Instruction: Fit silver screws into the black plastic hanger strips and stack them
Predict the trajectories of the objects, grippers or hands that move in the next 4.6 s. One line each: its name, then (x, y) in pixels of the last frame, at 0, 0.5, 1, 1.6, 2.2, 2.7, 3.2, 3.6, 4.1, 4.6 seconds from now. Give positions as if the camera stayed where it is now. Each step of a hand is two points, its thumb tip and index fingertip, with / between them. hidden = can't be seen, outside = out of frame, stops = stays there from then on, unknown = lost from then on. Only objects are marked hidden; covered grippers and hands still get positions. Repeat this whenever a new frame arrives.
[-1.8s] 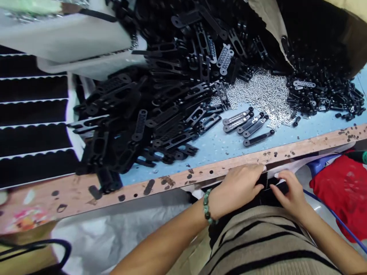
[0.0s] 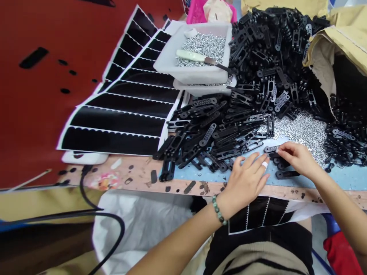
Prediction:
black adhesive strip: hidden hidden hidden (290, 188) (271, 169) (272, 173) (274, 148) (275, 148) (277, 146) hidden
left hand: (267, 174)/(271, 162) (268, 171)/(273, 159) (269, 208)/(267, 206) (283, 202)/(287, 195) (272, 173)/(277, 172) (271, 176)/(276, 177) (269, 166)/(272, 154) (270, 164)/(273, 152) (271, 163)/(274, 151) (286, 174)/(287, 151)
right hand: (279, 151)/(279, 154) (278, 151)/(278, 152) (286, 203)/(288, 204) (290, 205)/(289, 198) (275, 183)/(274, 172) (281, 175)/(276, 176) (282, 144)/(279, 146) (281, 145)/(279, 147) (286, 143)/(291, 143) (288, 172)/(287, 155)

